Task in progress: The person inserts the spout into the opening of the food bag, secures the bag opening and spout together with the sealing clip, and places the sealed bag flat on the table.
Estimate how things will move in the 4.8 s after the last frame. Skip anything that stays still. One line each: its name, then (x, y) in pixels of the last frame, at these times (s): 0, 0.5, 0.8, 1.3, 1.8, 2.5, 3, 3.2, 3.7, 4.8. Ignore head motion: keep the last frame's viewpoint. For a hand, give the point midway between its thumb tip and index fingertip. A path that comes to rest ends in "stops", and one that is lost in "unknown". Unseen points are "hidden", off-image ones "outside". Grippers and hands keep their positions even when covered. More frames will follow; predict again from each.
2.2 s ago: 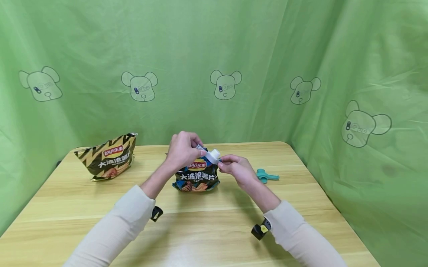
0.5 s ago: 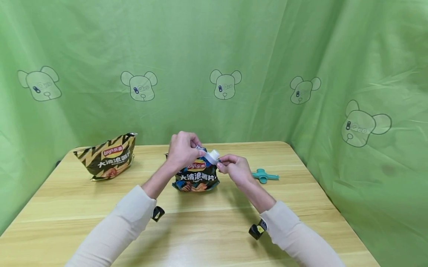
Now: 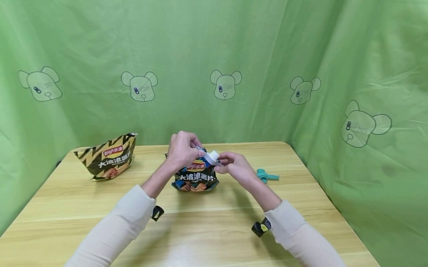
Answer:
left hand: (214, 151) (214, 151) (214, 151) (214, 151) (213, 152) (213, 152) (212, 153) (210, 153) (201, 155) (190, 174)
right hand: (225, 162) (219, 158) (218, 159) (217, 159) (216, 159) (217, 159) (216, 159) (215, 159) (215, 160) (223, 173)

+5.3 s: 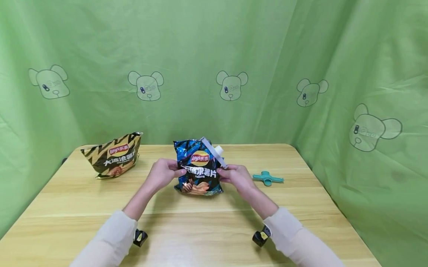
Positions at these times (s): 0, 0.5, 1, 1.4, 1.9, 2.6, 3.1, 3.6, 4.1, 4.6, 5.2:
blue Lay's chip bag: (198, 168) (206, 171) (207, 172) (214, 166) (223, 160) stops
gray sealing clip: (214, 153) (219, 152) (221, 153) (226, 148) (231, 146) (230, 145) (230, 145) hidden hidden hidden hidden
white capped spout: (219, 151) (222, 149) (224, 151) (228, 147) (234, 144) (233, 145) (233, 145) hidden hidden hidden hidden
left hand: (196, 172) (202, 171) (203, 178) (211, 168) (220, 159) (221, 158) (220, 158) (220, 159) (211, 159) (198, 156) (180, 153)
right hand: (228, 169) (234, 166) (235, 174) (240, 164) (250, 155) (251, 154) (251, 154) (252, 153) (251, 149) (239, 147) (233, 152)

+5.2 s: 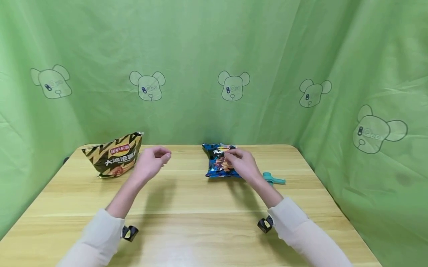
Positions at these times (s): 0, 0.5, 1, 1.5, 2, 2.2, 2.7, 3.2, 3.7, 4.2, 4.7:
yellow and black Lay's chip bag: (116, 156) (116, 156) (116, 156) (116, 155) (120, 159) (123, 163) (134, 168) (154, 169) (183, 172) (192, 176) (192, 178)
left hand: (181, 153) (138, 137) (110, 141) (107, 148) (114, 147) (117, 146) (127, 145) (143, 146) (173, 149) (184, 155) (184, 160)
right hand: (235, 152) (216, 158) (196, 155) (186, 155) (177, 153) (173, 152) (171, 157) (190, 160) (218, 163) (229, 168) (228, 174)

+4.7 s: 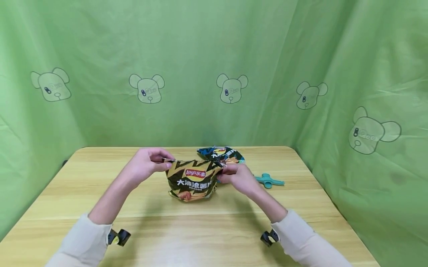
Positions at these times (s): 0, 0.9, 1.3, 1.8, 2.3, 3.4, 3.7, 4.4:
teal sealing clip with spout: (267, 180) (267, 180) (267, 180) (267, 180) (267, 180) (267, 180) (267, 180) (255, 190)
left hand: (184, 162) (186, 173) (185, 176) (180, 175) (170, 175) (188, 201) (193, 205) (215, 208)
right hand: (227, 175) (228, 181) (229, 182) (231, 179) (240, 175) (284, 173) (284, 181) (272, 192)

